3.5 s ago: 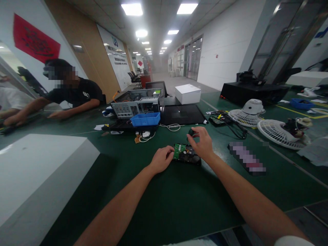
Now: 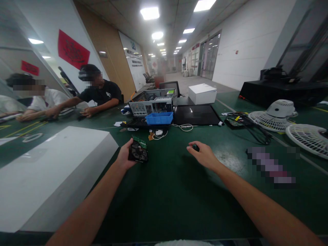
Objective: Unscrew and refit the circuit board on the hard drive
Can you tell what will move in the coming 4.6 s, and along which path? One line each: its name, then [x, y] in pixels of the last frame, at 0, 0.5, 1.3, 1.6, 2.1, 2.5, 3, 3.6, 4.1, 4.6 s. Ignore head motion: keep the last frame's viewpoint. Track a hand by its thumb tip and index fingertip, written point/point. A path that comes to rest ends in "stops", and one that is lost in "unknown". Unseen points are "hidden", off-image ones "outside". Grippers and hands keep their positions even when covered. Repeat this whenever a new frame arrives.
black hard drive: [138, 152] [147, 154] [164, 156] [188, 159] [195, 157] [191, 158] stops
green circuit board: [140, 143] [139, 144] [138, 145] [138, 145] [138, 145] [138, 145] [140, 142] [136, 143] [144, 150] [137, 148]
green-handled screwdriver: [196, 147] [197, 145] [198, 147] [203, 144] [208, 145] stops
right hand: [188, 146]/[189, 144] [191, 145]/[191, 143] [191, 146]/[191, 145] [196, 143]/[196, 147] [202, 145]/[206, 149] stops

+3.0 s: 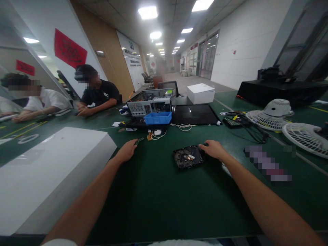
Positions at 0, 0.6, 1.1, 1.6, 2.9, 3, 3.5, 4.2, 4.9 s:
green circuit board: [138, 141] [135, 143] [143, 149] [135, 148] [165, 138] [161, 139] [164, 146] [165, 147] [164, 141]
left hand: [137, 145]/[138, 140] [131, 142]/[134, 142] [137, 149]/[140, 148] [128, 147]/[130, 145] [164, 142]/[164, 140] [161, 141]/[161, 140] [161, 150]/[161, 143] [163, 148]/[164, 145] [159, 141]/[162, 137]

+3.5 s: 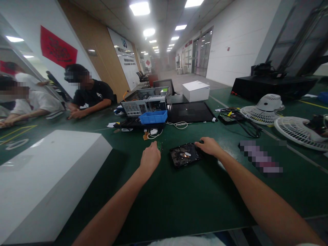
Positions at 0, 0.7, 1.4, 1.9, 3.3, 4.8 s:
green circuit board: [159, 146] [161, 146] [160, 140] [185, 144] [198, 148] [196, 148]
left hand: [157, 149]/[156, 142] [158, 147]/[160, 144] [155, 140]/[158, 136] [178, 146]/[181, 141] [194, 164]/[196, 157] [199, 171]/[202, 158]
right hand: [195, 142]/[200, 145] [196, 142]/[200, 144] [196, 142]/[200, 145] [190, 141]/[190, 141] [198, 141]/[198, 138] [196, 143]/[198, 141]

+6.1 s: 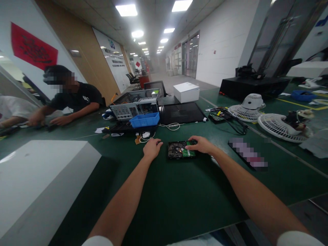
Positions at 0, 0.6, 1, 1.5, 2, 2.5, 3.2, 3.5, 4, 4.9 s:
green-handled screwdriver: [194, 141] [194, 142] [193, 142] [193, 142] [195, 139] [187, 142] [188, 142] [196, 135] [193, 141] [192, 141]
left hand: [162, 142]/[161, 140] [160, 143]/[160, 144] [160, 143]/[161, 144] [159, 143]/[160, 143] [158, 139]/[159, 138] [178, 142]/[177, 140] [179, 141]/[179, 141] [183, 147]/[185, 143] [190, 161]/[194, 154] [190, 161]/[195, 154]
right hand: [187, 146]/[188, 142] [187, 147]/[188, 142] [187, 147]/[189, 142] [187, 147]/[189, 142] [189, 140]/[192, 138] [179, 144]/[178, 142] [180, 144]/[180, 144] [192, 136]/[191, 136] [190, 140]/[190, 141] [191, 141]/[191, 142]

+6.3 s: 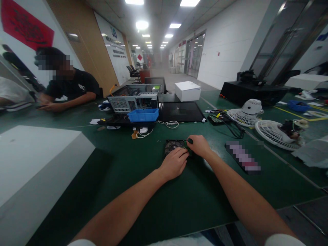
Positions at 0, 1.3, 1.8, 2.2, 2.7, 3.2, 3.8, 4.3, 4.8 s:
green-handled screwdriver: [190, 141] [196, 129] [195, 130] stops
right hand: [188, 141]/[189, 142] [193, 128]/[195, 125] [191, 130]/[195, 124] [192, 131]/[194, 120] [192, 131]/[195, 121] stops

